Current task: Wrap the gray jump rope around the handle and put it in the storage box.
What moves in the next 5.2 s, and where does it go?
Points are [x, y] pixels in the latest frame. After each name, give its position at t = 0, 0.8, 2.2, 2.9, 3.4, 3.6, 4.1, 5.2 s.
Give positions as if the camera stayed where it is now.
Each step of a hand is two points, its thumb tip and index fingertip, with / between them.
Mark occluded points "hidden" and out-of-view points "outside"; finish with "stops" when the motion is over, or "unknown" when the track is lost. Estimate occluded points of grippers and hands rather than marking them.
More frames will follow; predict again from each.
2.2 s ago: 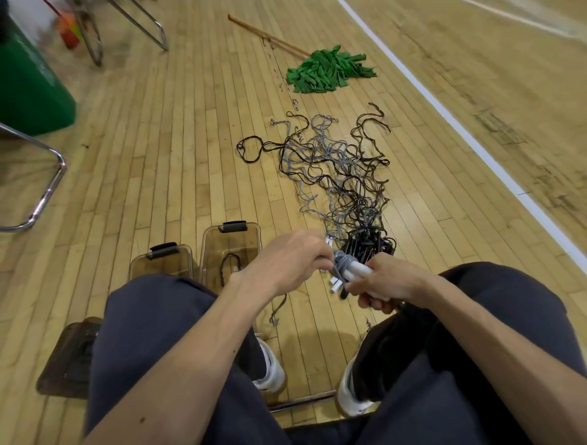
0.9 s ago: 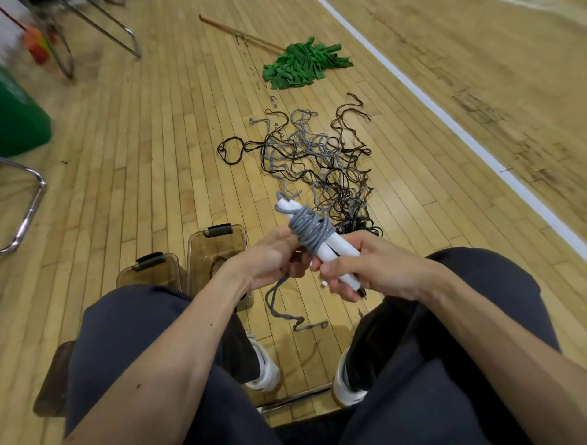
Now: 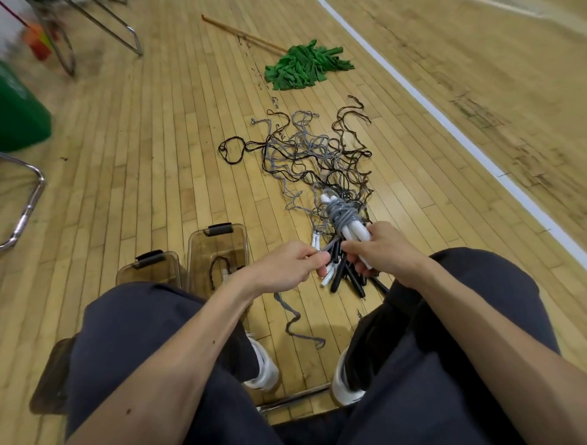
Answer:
gray jump rope with white handles: [346, 218] [312, 292] [295, 271] [328, 214] [320, 231] [330, 237] [322, 273] [310, 234]
left hand: [330, 251]/[323, 277] [327, 287]/[315, 278] [335, 255]/[306, 272] [322, 238]/[322, 262] [319, 268]/[317, 272] [308, 259]/[305, 265] [317, 252]/[317, 253] [307, 248]/[320, 256]
right hand: [343, 242]/[348, 250] [329, 311]/[340, 312] [312, 304]/[323, 308] [327, 244]/[336, 255] [327, 254]/[335, 260] [333, 257]/[342, 262] [329, 292]/[341, 297] [320, 278]/[315, 274]

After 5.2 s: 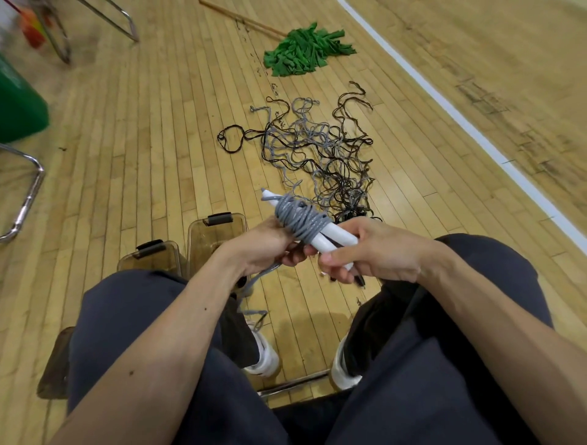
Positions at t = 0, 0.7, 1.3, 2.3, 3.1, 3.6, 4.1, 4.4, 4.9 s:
gray jump rope with white handles: [306, 221] [333, 207] [311, 269] [297, 250] [334, 205] [318, 263] [304, 306] [299, 285] [295, 213]
left hand: [304, 236]/[317, 243] [318, 233]/[323, 252] [323, 259]/[311, 250] [305, 243]/[308, 249] [312, 237]/[311, 250] [323, 258]/[313, 252] [328, 284]/[302, 261] [319, 258]/[308, 257] [296, 220]/[308, 220]
right hand: [317, 264]/[311, 261] [335, 230]/[341, 236] [332, 287]/[343, 292] [320, 285]/[318, 286] [340, 229]/[344, 236] [335, 279]/[343, 283] [338, 323]/[346, 318] [331, 310]/[327, 310] [306, 245]/[315, 248]

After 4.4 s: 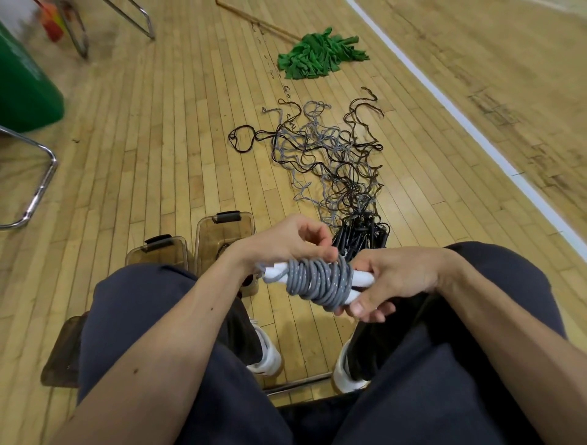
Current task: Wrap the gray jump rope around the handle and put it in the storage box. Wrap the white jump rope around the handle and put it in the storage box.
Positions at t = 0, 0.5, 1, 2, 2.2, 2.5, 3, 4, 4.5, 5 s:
gray jump rope with white handles: [323, 282] [321, 214] [257, 253] [226, 264] [232, 266] stops
gray jump rope with white handles: [321, 237] [321, 237] [321, 237] [321, 237] [321, 237] [321, 237] [321, 237] [297, 225] [301, 141] hidden
left hand: [333, 259]/[324, 257] [310, 220]/[323, 221] [241, 236]/[248, 247] [227, 261]/[222, 262] [228, 268]/[225, 263] [228, 261]/[225, 257] [307, 239]/[309, 237] [294, 233]/[292, 237] [268, 93]/[264, 110] unknown
right hand: [345, 310]/[342, 311] [321, 245]/[330, 249] [260, 265]/[266, 255] [220, 277]/[226, 259] [222, 279]/[228, 267] [229, 273]/[228, 270] [311, 245]/[316, 241] [293, 223]/[289, 235] [269, 137]/[279, 155] unknown

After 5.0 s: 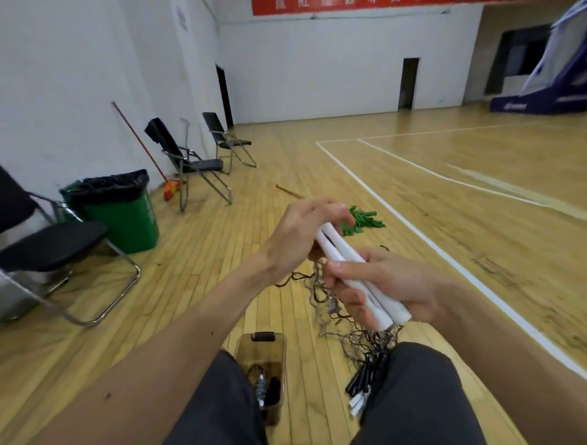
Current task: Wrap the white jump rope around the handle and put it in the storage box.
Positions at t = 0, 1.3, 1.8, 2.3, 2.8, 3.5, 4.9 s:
gray jump rope with white handles: [356, 273] [295, 195] [321, 389] [326, 418] [338, 377] [317, 419] [337, 326]
left hand: [341, 205]/[349, 228] [170, 39]/[294, 139] [292, 362]/[304, 370] [293, 372]/[311, 400] [325, 409]/[308, 413] [329, 424]/[307, 390] [320, 347]/[305, 353]
right hand: [321, 267]/[327, 286] [282, 235]/[305, 285] [318, 438]/outside outside [329, 399]/[342, 428] outside [332, 346]/[346, 372]

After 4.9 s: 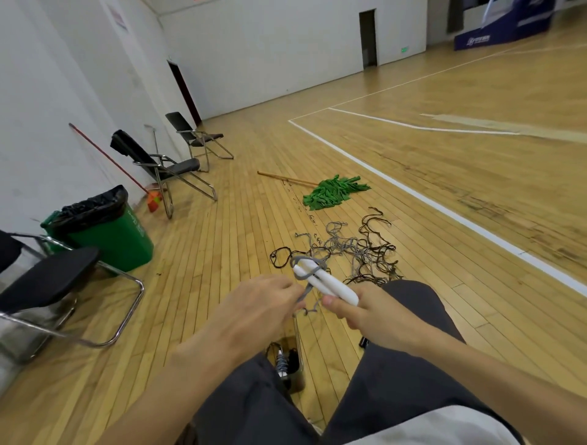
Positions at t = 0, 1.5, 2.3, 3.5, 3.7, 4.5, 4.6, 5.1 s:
gray jump rope with white handles: [324, 280] [313, 241] [326, 270] [315, 270] [328, 251] [335, 272] [332, 279] [308, 338]
left hand: [308, 300]/[297, 308] [305, 244]/[305, 272] [316, 282]/[299, 289] [317, 268]/[323, 277] [317, 258]/[318, 305] [323, 275]/[311, 281] [324, 274]/[312, 276] [323, 294]/[306, 292]
right hand: [320, 297]/[338, 317] [309, 261]/[327, 284] [322, 289]/[337, 308] [317, 298]/[340, 318] [326, 274]/[339, 299] [332, 288]/[348, 307] [325, 299]/[344, 316] [316, 358]/[346, 366]

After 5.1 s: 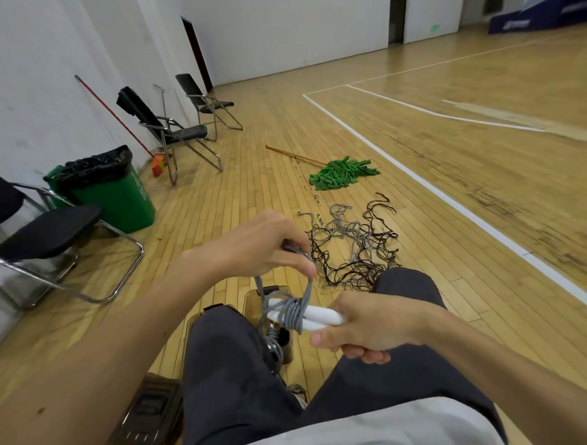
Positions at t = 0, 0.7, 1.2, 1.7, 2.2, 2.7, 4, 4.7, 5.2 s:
gray jump rope with white handles: [301, 315] [301, 277] [339, 246] [329, 272] [306, 316] [292, 308] [345, 249] [306, 302] [286, 320]
left hand: [321, 272]/[303, 268] [293, 283]/[290, 282] [303, 273]/[302, 305] [317, 283]/[298, 297] [324, 287]/[317, 284] [312, 274]/[306, 289] [313, 289]/[289, 309] [328, 266]/[300, 268] [305, 273]/[286, 297]
right hand: [307, 335]/[337, 346] [302, 317]/[326, 319] [328, 274]/[345, 280] [323, 298]/[339, 304] [311, 344]/[336, 343] [302, 346]/[330, 344] [332, 275]/[344, 281] [312, 334]/[337, 332] [305, 360]/[338, 351]

